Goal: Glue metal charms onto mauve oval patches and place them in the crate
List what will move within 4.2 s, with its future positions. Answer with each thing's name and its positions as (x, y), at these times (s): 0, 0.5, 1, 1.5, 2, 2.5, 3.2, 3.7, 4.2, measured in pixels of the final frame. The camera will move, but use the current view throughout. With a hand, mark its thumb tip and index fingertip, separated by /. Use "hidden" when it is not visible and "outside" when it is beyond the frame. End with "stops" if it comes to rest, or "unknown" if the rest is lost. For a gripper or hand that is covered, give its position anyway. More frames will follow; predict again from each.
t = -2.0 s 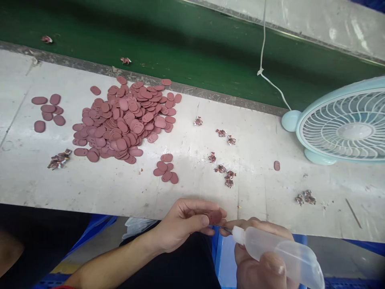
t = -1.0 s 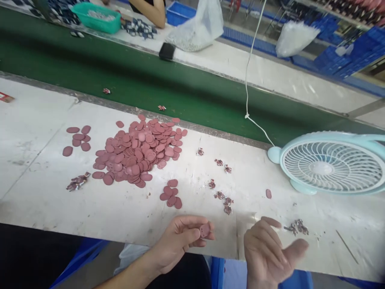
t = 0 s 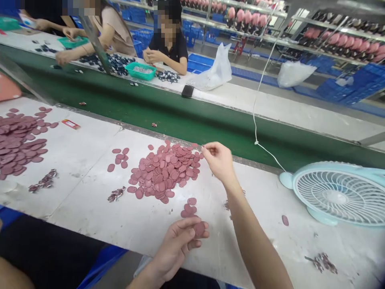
mauve oval patch: (199, 230) (217, 249) (224, 254) (229, 258) (233, 262) (229, 263) outside outside outside
small metal charm: (202, 148) (224, 251) (229, 253) (233, 257) (237, 261) (236, 266) outside outside outside
mauve oval patch: hidden hidden hidden hidden hidden hidden (192, 217) (207, 235) (209, 236)
left hand: (196, 228)/(200, 221) (215, 253)/(218, 240) (223, 258)/(224, 247) (227, 263)/(227, 269) (231, 265)/(232, 269) (221, 256)/(223, 254) (194, 213)/(192, 202) (211, 233)/(207, 226) (213, 240)/(207, 226)
right hand: (204, 151)/(203, 151) (225, 253)/(222, 247) (231, 258)/(226, 249) (235, 263)/(231, 254) (238, 267)/(237, 259) (240, 271)/(237, 261) outside outside outside

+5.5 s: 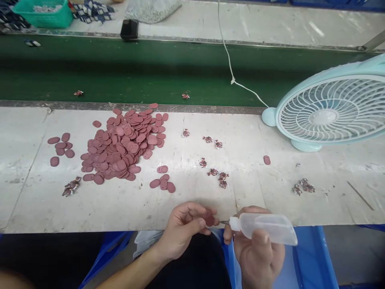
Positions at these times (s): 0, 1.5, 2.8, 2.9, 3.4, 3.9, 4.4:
clear plastic glue bottle: (265, 228) (260, 236) (262, 190) stops
mauve oval patch: (208, 218) (208, 218) (194, 206) (189, 202) (156, 192) (166, 194) (186, 210)
small metal charm: (186, 96) (186, 96) (186, 96) (186, 96) (178, 136) (166, 199) (182, 208)
left hand: (207, 223)/(205, 212) (209, 224)/(210, 210) (193, 207)/(193, 197) (186, 203)/(187, 194) (148, 190)/(154, 184) (162, 201)/(162, 191) (184, 220)/(181, 206)
right hand: (257, 225)/(247, 213) (238, 230)/(239, 215) (297, 193)/(282, 191) (295, 191)/(261, 190) (223, 84)/(230, 83) (180, 201)/(179, 188) (190, 212)/(191, 201)

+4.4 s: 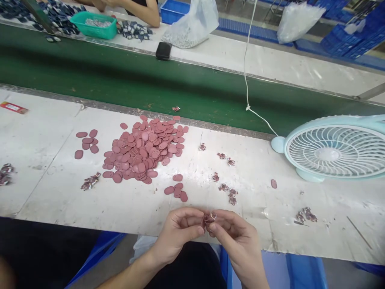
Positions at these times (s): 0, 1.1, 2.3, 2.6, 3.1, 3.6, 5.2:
mauve oval patch: (205, 222) (215, 234) (217, 236) (217, 235) (283, 276) (258, 266) (244, 262)
small metal charm: (211, 219) (222, 232) (223, 233) (224, 232) (297, 282) (257, 262) (247, 261)
left hand: (205, 231)/(203, 217) (213, 239)/(215, 242) (215, 240)/(214, 240) (215, 241)/(215, 239) (182, 182)/(183, 180) (190, 182)/(184, 178) (180, 177)/(174, 164)
right hand: (211, 224)/(211, 214) (220, 236)/(220, 225) (222, 237)/(222, 230) (224, 234)/(224, 227) (300, 285)/(295, 275) (254, 261)/(255, 258) (244, 257)/(244, 257)

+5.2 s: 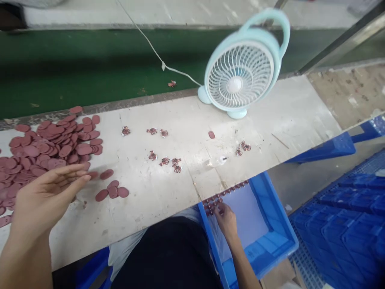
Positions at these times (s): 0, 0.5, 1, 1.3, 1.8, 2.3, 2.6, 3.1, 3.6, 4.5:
clear plastic glue bottle: (215, 162) (215, 162) (215, 162) (215, 162) (211, 172) (206, 186) (207, 197) (211, 200) (216, 201) (211, 160)
mauve oval patch: (91, 175) (96, 206) (99, 213) (102, 217) (135, 211) (140, 212) (140, 213) stops
small metal charm: (172, 83) (172, 83) (169, 121) (167, 146) (171, 149) stops
left hand: (93, 177)/(85, 167) (108, 213)/(108, 216) unknown
right hand: (215, 206)/(217, 205) (176, 92)/(179, 103) (161, 91)/(165, 87) (163, 145)/(163, 141) (224, 164)/(204, 159) (177, 192)/(171, 187) (163, 206)/(165, 194) (164, 209)/(168, 196) (162, 211)/(164, 196) (205, 163)/(194, 159)

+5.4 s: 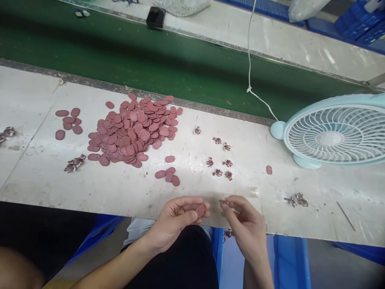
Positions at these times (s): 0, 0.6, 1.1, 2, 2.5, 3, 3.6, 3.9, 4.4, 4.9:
mauve oval patch: (200, 210) (207, 219) (208, 217) (247, 232) (249, 257) (238, 257) hidden hidden hidden hidden
small metal charm: (224, 204) (215, 220) (214, 217) (252, 236) (248, 254) (239, 259) hidden hidden hidden hidden
mauve oval patch: hidden hidden hidden hidden (171, 179) (179, 201) (180, 205) (177, 204) (176, 203) (175, 201)
left hand: (199, 213)/(203, 202) (207, 227)/(204, 225) (207, 222)/(205, 224) (169, 183)/(174, 177) (171, 183)/(167, 178) (179, 203)/(177, 195) (181, 207)/(179, 197) (178, 205)/(176, 198) (178, 204)/(175, 195) (175, 202)/(174, 192)
right hand: (225, 205)/(225, 201) (213, 224)/(208, 218) (213, 222)/(210, 215) (254, 238)/(252, 232) (252, 252)/(249, 251) (233, 252)/(234, 252) (223, 233)/(226, 227) (222, 229)/(224, 223) unknown

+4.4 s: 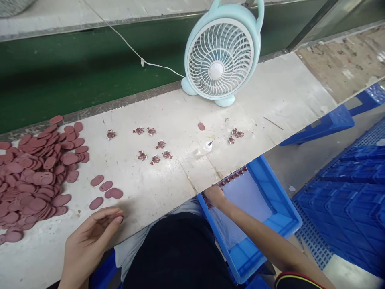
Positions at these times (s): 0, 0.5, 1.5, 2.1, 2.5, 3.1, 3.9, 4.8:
small metal charm: hidden hidden hidden hidden (227, 209) (222, 206) (173, 217) (174, 219)
mauve oval patch: (120, 217) (119, 217) hidden (182, 233) (166, 220) (180, 221) (170, 220) (171, 224)
left hand: (121, 217)/(117, 211) (118, 217)/(114, 209) (137, 221)/(139, 215) (178, 235)/(184, 224) (162, 223)/(165, 212) (178, 226)/(179, 214) (171, 226)/(168, 228) (171, 229)/(171, 236)

